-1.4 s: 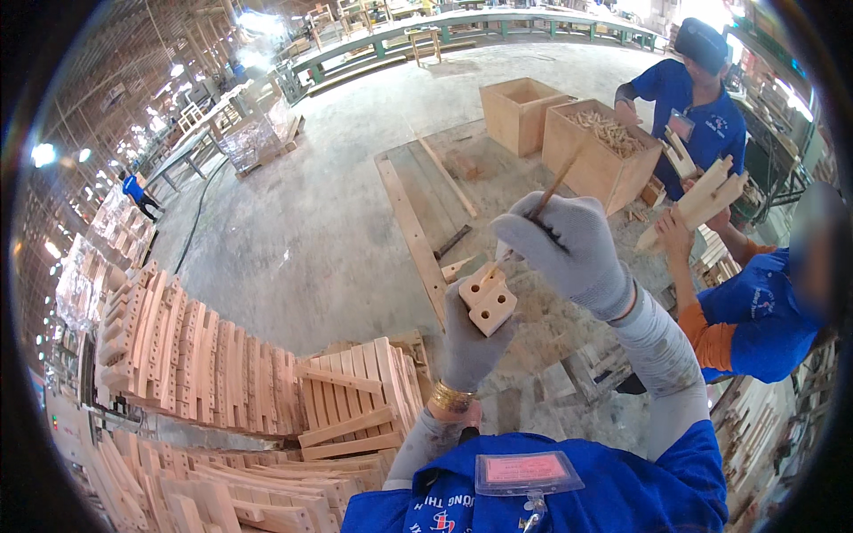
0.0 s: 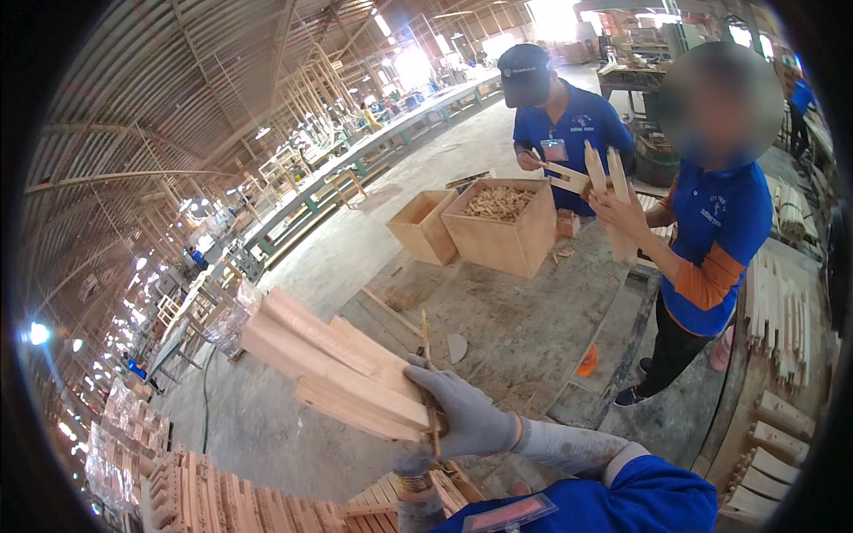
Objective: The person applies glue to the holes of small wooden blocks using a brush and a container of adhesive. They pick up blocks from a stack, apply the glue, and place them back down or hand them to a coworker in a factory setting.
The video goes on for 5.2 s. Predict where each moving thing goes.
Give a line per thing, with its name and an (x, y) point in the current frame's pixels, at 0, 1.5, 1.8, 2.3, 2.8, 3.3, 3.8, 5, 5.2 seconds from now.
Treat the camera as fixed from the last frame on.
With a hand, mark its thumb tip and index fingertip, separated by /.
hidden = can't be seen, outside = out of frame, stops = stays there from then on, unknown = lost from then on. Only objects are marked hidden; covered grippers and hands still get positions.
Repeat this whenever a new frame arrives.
thin wooden glue stick: (431, 386) (503, 390) (485, 367) (479, 371) (480, 375) (484, 371) (492, 393) (456, 382) (458, 381)
bundle of drilled wooden rails: (340, 366) (394, 442) (399, 432) (409, 422) (409, 420) (395, 436) (387, 441) (404, 430) (402, 429)
left hand: (391, 424)/(374, 398) (361, 446)/(367, 434) (366, 437)/(373, 425) (371, 427)/(381, 412) (371, 425)/(381, 409) (361, 442)/(367, 430) (354, 447)/(359, 440) (369, 434)/(378, 423) (368, 434)/(377, 423)
right hand: (422, 444)/(420, 367) (498, 386)/(493, 390) (487, 361)/(481, 364) (465, 375)/(460, 373) (461, 381)/(460, 380) (471, 378)/(473, 379) (477, 397)/(478, 393) (440, 389)/(435, 387) (441, 386)/(437, 385)

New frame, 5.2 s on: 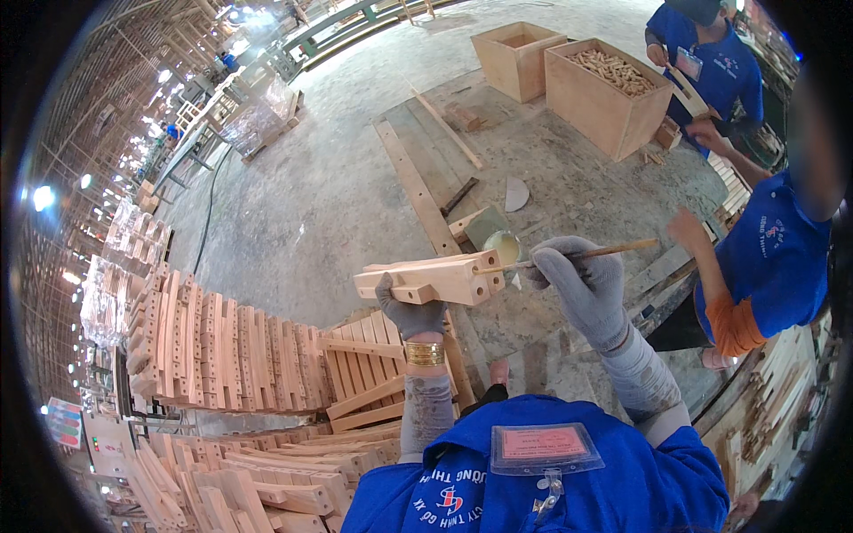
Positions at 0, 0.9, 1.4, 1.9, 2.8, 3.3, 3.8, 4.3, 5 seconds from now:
thin wooden glue stick: (568, 257) (565, 274) (564, 293) (551, 240) (539, 269) (561, 255) (565, 264) (589, 260) (678, 333)
bundle of drilled wooden rails: (429, 280) (422, 274) (416, 276) (407, 280) (397, 290) (407, 282) (416, 278) (417, 272) (572, 200)
left hand: (386, 277)/(398, 262) (376, 273)/(389, 258) (369, 273)/(384, 256) (359, 282)/(370, 270) (350, 292)/(360, 283) (362, 283)/(373, 278) (369, 277)/(381, 264) (368, 272)/(381, 256) (574, 189)/(570, 190)
right hand: (543, 255)/(534, 250) (538, 277)/(530, 270) (533, 293)/(529, 288) (544, 238)/(538, 238) (534, 266)/(529, 268) (559, 247)/(544, 247) (545, 261)/(534, 266) (589, 250)/(571, 252) (676, 337)/(676, 325)

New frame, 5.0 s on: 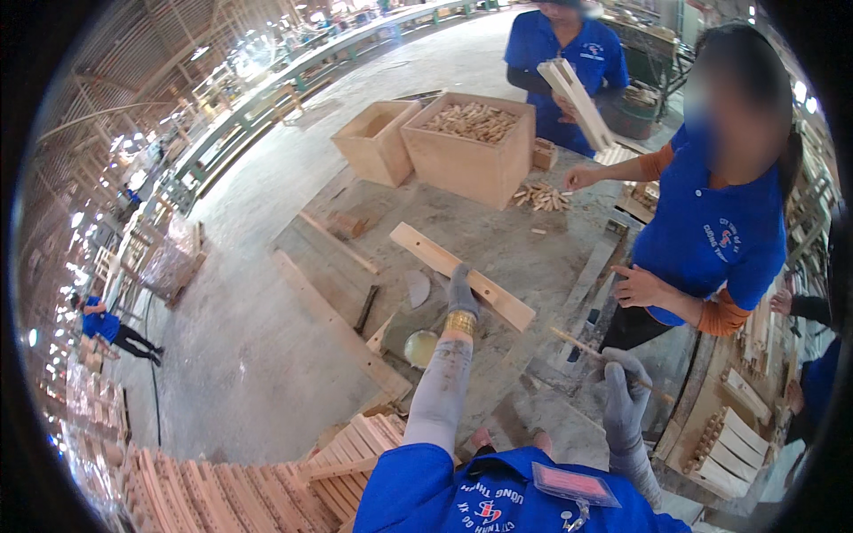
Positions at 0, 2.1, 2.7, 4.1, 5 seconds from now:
thin wooden glue stick: (610, 364) (413, 408) hidden hidden hidden
pair of curved wooden rails: hidden (370, 505) (354, 486) (274, 448) (386, 390)
left hand: (458, 264)/(456, 264) (407, 500)/(394, 485) (367, 472)/(346, 471) (279, 446)/(245, 457) (460, 363)/(421, 330)
right hand: (609, 368)/(605, 357) (401, 406)/(392, 402) (417, 370)/(413, 364) (397, 422)/(393, 413) (377, 417)/(379, 382)

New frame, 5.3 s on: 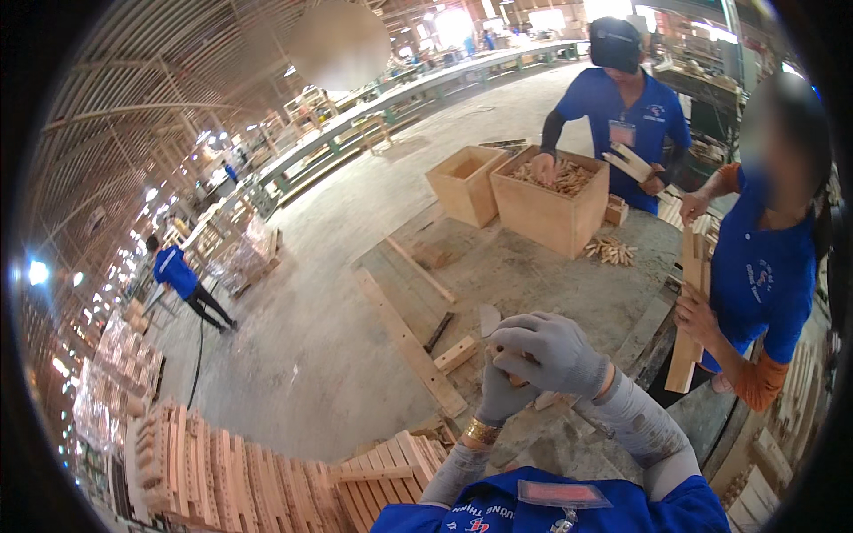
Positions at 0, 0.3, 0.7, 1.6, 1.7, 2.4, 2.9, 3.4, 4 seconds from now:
pair of curved wooden rails: (510, 362) (510, 357) (527, 342) (529, 362) (530, 358) (525, 353) (529, 353) (513, 353) (505, 361)
left hand: (542, 376)/(520, 340) (546, 370)/(515, 340) (553, 355)/(513, 328) (520, 372)/(516, 356) (517, 371)/(512, 352) (517, 370)/(507, 342) (507, 368)/(502, 342) (518, 381)/(510, 354) (537, 383)/(488, 329)
right hand: (508, 362)/(505, 344) (499, 362)/(499, 345) (527, 362)/(535, 311) (537, 378)/(553, 334) (539, 373)/(559, 333) (540, 361)/(553, 335) (548, 357)/(560, 331) (522, 337)/(519, 326) (524, 343)/(504, 329)

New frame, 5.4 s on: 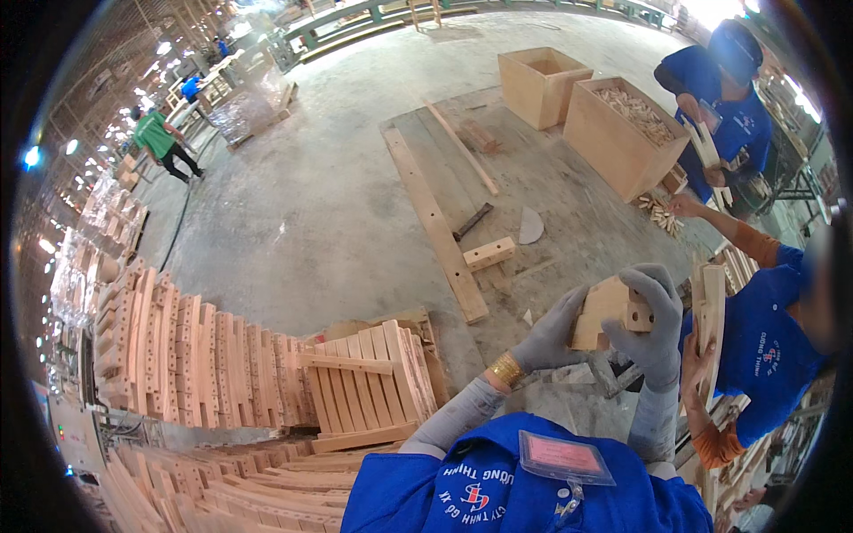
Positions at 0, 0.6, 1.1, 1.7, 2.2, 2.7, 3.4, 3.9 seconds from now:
pair of curved wooden rails: (609, 314) (645, 345) (601, 304) (554, 294) (542, 285) (543, 281) (549, 286) (551, 276)
left hand: (590, 360)/(586, 284) (605, 363)/(623, 326) (581, 301)/(617, 304) (542, 296)/(576, 299) (530, 297)/(566, 288) (528, 307)/(568, 289) (540, 302)/(571, 270) (539, 373)/(549, 339)
right hand: (608, 321)/(626, 277) (637, 354)/(673, 306) (620, 374)/(661, 350) (565, 361)/(591, 340) (561, 354)/(580, 329) (558, 351)/(583, 325) stops

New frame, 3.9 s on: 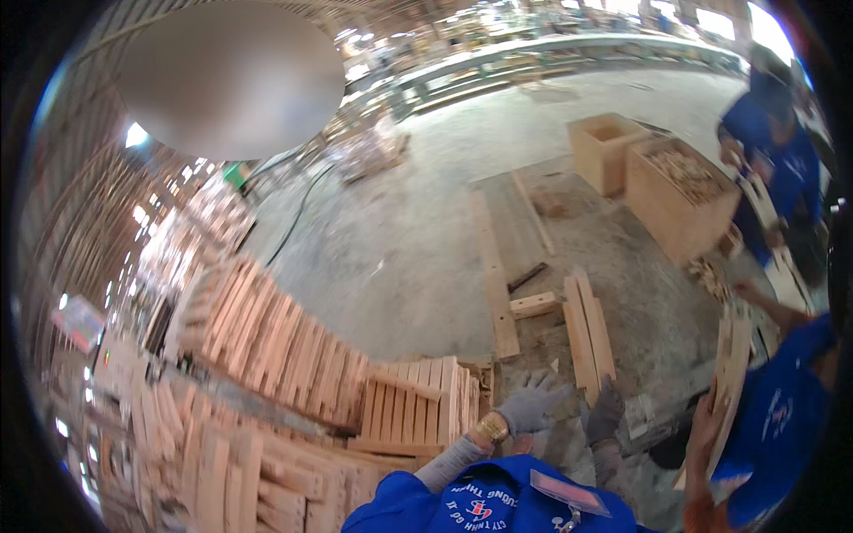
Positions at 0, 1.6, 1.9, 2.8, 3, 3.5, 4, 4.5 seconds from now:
left hand: (549, 417)/(565, 388) (527, 446)/(529, 419) (528, 444)/(527, 428) (523, 451)/(523, 423) (523, 454)/(523, 423) (512, 443)/(511, 422) (464, 415)/(449, 412) (403, 449)/(377, 461)
right hand: (583, 406)/(609, 379) (597, 401)/(616, 371) (597, 401)/(614, 370) (596, 403)/(615, 372) (591, 403)/(613, 372) (591, 398)/(615, 368) (591, 373)/(608, 344) (413, 375)/(411, 366)

